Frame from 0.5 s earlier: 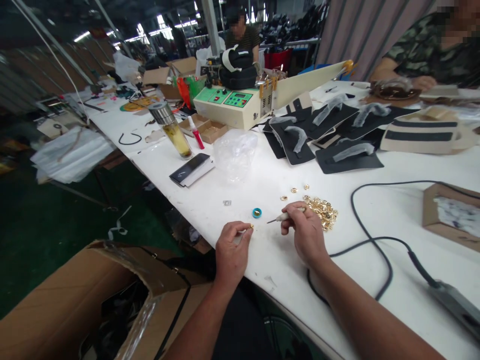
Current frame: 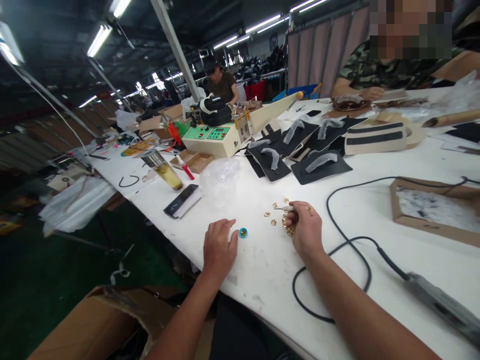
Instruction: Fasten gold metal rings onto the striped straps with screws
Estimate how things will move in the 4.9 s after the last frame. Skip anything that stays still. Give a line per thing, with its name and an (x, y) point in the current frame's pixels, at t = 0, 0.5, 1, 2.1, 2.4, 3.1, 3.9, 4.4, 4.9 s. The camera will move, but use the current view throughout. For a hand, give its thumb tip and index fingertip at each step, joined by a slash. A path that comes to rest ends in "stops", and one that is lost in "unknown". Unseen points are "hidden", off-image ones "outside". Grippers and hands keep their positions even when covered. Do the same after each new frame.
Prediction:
small screwdriver with pale handle: (287, 208) (285, 206) (255, 232) (255, 235) (253, 232) (254, 227) (251, 236) stops
gold metal ring: (266, 214) (267, 211) (247, 256) (252, 258) (247, 256) (237, 250) stops
left hand: (236, 231)/(237, 222) (269, 213)/(268, 215) (243, 252)/(246, 250) (254, 261)/(256, 262) (249, 259)/(252, 258) (237, 253)/(240, 250) stops
right hand: (293, 203)/(292, 206) (294, 200)/(290, 203) (253, 230)/(253, 227) (251, 235)/(251, 233) (250, 231)/(254, 229) (253, 226)/(255, 224) (249, 234)/(252, 235) stops

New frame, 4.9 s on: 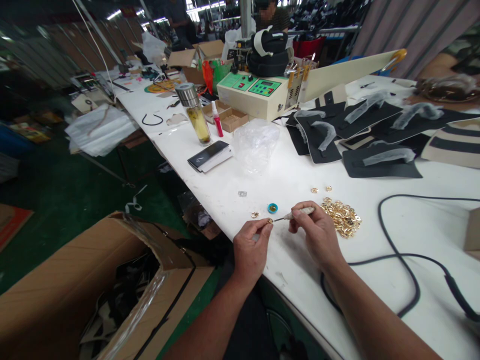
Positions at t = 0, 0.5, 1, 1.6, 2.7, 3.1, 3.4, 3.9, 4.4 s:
small screwdriver with pale handle: (294, 214) (325, 198) (360, 187) (359, 188) (303, 212) (305, 215) (312, 216) stops
gold metal ring: (271, 221) (258, 224) stops
gold metal ring: hidden (310, 206) (310, 206) (309, 214) (288, 224) stops
left hand: (269, 225)/(271, 222) (254, 225)/(257, 227) (304, 215)/(304, 206) (311, 216)/(313, 211) (296, 226)/(295, 220) (287, 226)/(290, 224) stops
right hand: (294, 210)/(294, 213) (333, 193)/(331, 197) (372, 184)/(365, 188) (370, 184)/(362, 189) (309, 207)/(309, 212) (309, 210)/(310, 211) (310, 212)/(311, 216) (309, 214)/(309, 217) (310, 216)/(310, 220)

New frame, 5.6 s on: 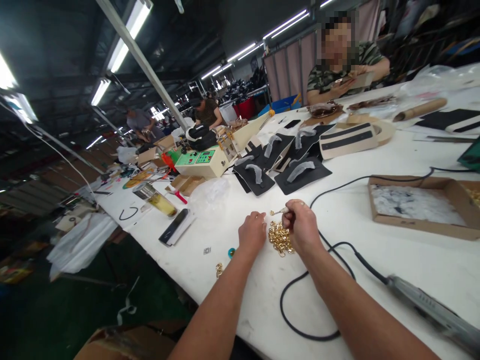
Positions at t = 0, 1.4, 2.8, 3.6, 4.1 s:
small screwdriver with pale handle: (284, 210) (261, 231) (250, 261) (264, 240) (295, 209)
gold metal ring: (263, 216) (251, 253) (235, 269) (232, 281) hidden
left hand: (264, 223)/(266, 216) (250, 253)/(252, 253) (232, 272)/(237, 272) (232, 281)/(233, 287) (241, 245)/(242, 240)
right hand: (287, 204)/(291, 207) (263, 224)/(267, 229) (246, 259)/(249, 260) (264, 235)/(266, 237) (296, 205)/(299, 208)

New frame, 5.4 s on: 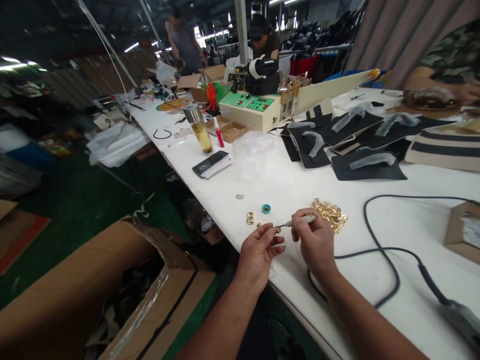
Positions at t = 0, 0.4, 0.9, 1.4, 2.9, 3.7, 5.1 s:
small screwdriver with pale handle: (297, 221) (297, 222) (296, 222) (296, 218) (375, 188) (304, 205) (278, 207)
gold metal ring: hidden hidden hidden hidden (320, 206) (289, 232) (282, 236)
left hand: (277, 229)/(271, 226) (275, 228)/(272, 225) (278, 228)/(273, 226) (284, 233)/(275, 229) (314, 215)/(328, 210) (293, 231)/(292, 229) (288, 239)/(289, 235)
right hand: (294, 217)/(295, 221) (294, 218)/(295, 222) (293, 219)/(293, 223) (286, 215)/(292, 223) (386, 175)/(378, 184) (307, 199)/(301, 204) (272, 204)/(276, 208)

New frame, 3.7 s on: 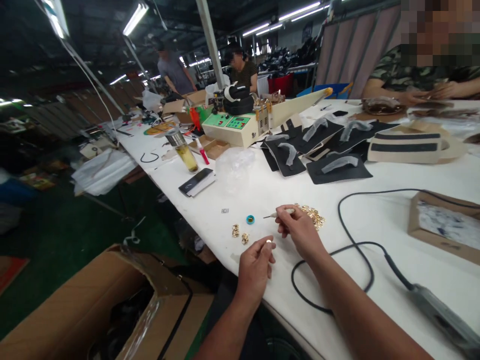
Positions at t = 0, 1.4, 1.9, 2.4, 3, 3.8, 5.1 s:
small screwdriver with pale handle: (279, 214) (260, 219) (274, 216) (283, 229) (281, 231) (287, 232) (285, 235)
left hand: (271, 240)/(273, 238) (266, 249)/(270, 245) (267, 246)/(270, 241) (266, 243)/(269, 239) (271, 245)/(271, 241) (275, 246)/(278, 256) (274, 247)/(274, 240)
right hand: (280, 208)/(278, 213) (252, 217)/(258, 219) (274, 213)/(277, 214) (282, 222)/(285, 227) (280, 222)/(284, 227) (283, 223)/(287, 232) (279, 229)/(284, 236)

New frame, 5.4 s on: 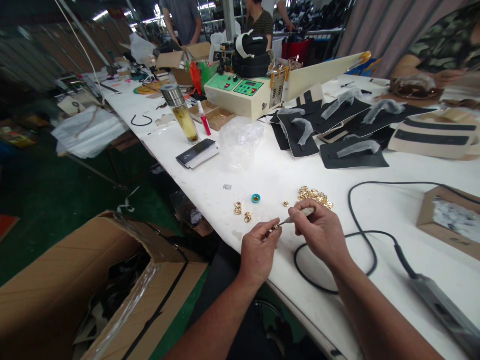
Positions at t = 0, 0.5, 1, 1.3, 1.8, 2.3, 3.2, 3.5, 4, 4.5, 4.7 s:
small screwdriver with pale handle: (296, 217) (296, 218) (308, 208) (323, 200) (334, 196) (307, 204) (297, 214) (297, 215) (295, 215) (294, 218) (300, 215)
gold metal ring: (277, 227) (276, 228) (260, 228) (248, 218) hidden hidden hidden hidden hidden hidden hidden
gold metal ring: (286, 204) (286, 204) (286, 204) (286, 204) (285, 202) (282, 213) (275, 226) (277, 226) (276, 228) (268, 229) (253, 222)
left hand: (281, 228)/(280, 220) (279, 229)/(275, 228) (259, 231)/(260, 231) (243, 221)/(246, 220) (287, 205)/(288, 199) (282, 215)/(281, 212) (278, 228)/(270, 205) (277, 230)/(272, 207) (273, 232)/(275, 211) (268, 229)/(257, 213) (253, 225)/(246, 212)
right hand: (292, 210)/(295, 219) (288, 213)/(293, 222) (308, 196)/(307, 207) (326, 187)/(326, 198) (340, 184)/(337, 195) (314, 192)/(312, 201) (289, 209)/(292, 216) (290, 212)/(293, 218) (285, 211)/(290, 218) (292, 215)/(290, 221) (300, 205)/(298, 216)

